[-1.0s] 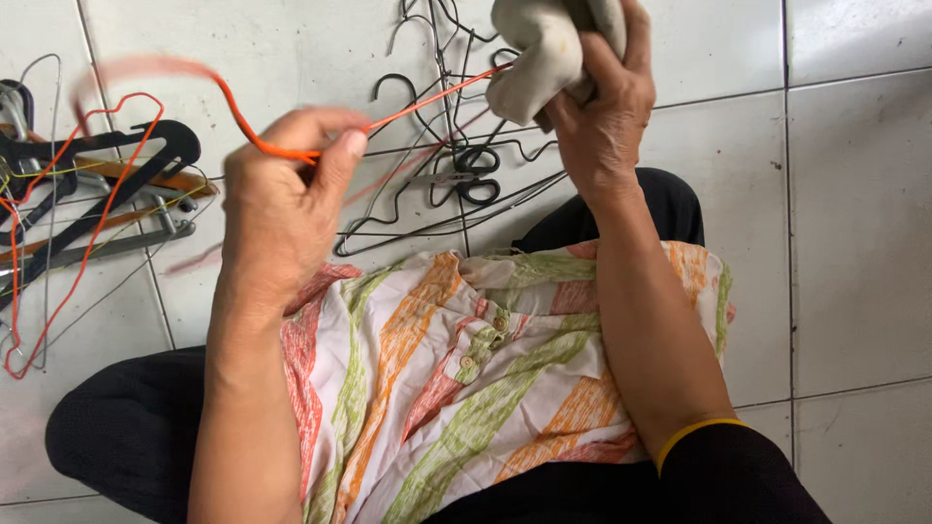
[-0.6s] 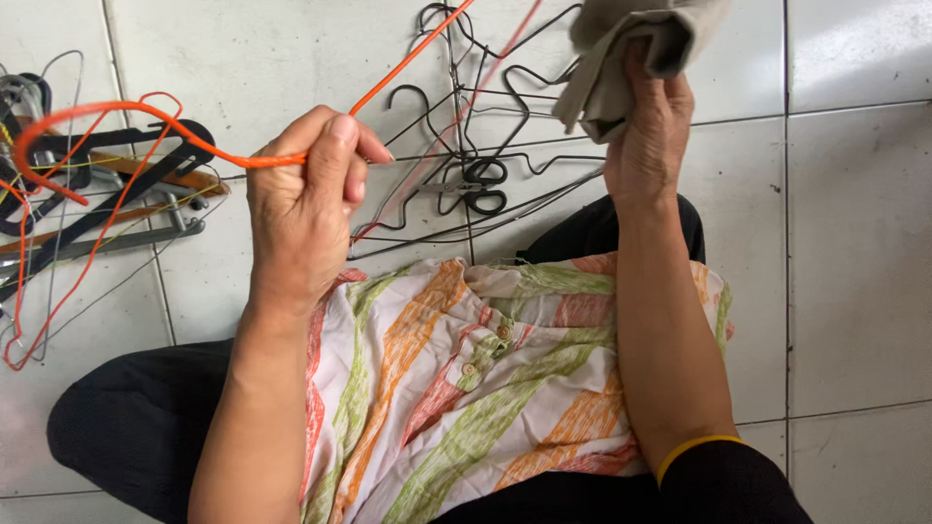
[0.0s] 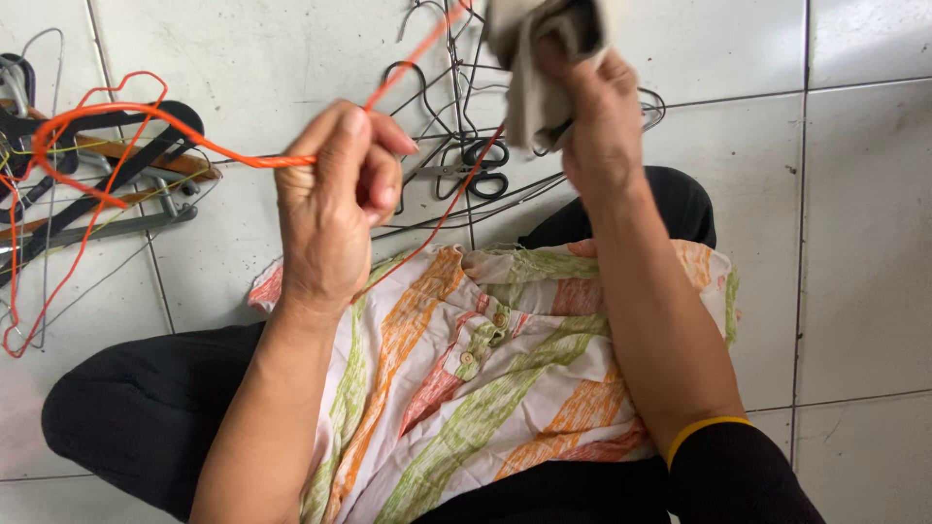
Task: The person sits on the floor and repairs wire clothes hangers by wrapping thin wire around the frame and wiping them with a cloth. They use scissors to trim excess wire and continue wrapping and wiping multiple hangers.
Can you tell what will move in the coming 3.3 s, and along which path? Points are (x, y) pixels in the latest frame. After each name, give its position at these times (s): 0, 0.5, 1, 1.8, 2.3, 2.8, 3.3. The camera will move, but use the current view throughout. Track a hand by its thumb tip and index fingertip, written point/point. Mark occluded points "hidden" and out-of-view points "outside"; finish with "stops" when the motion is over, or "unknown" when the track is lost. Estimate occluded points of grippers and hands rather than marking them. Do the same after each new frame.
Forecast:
orange wire hanger: (400, 124) (220, 130) (292, 111) (366, 81) (383, 121) (460, 106) (458, 110)
grey-beige wiping cloth: (542, 61) (367, 245) (434, 166) outside (621, 69) stops
left hand: (347, 109)/(398, 152) outside/(26, 105) (160, 42)/(217, 83) (293, 73)/(340, 125) (305, 67)/(344, 101) (377, 162)/(360, 128) (367, 211)/(348, 213)
right hand: (543, 61)/(533, 49) (374, 268)/(366, 252) (445, 180)/(437, 161) (659, 13)/(672, 15) (428, 222)/(419, 189) (485, 160)/(502, 133) (458, 173)/(462, 158)

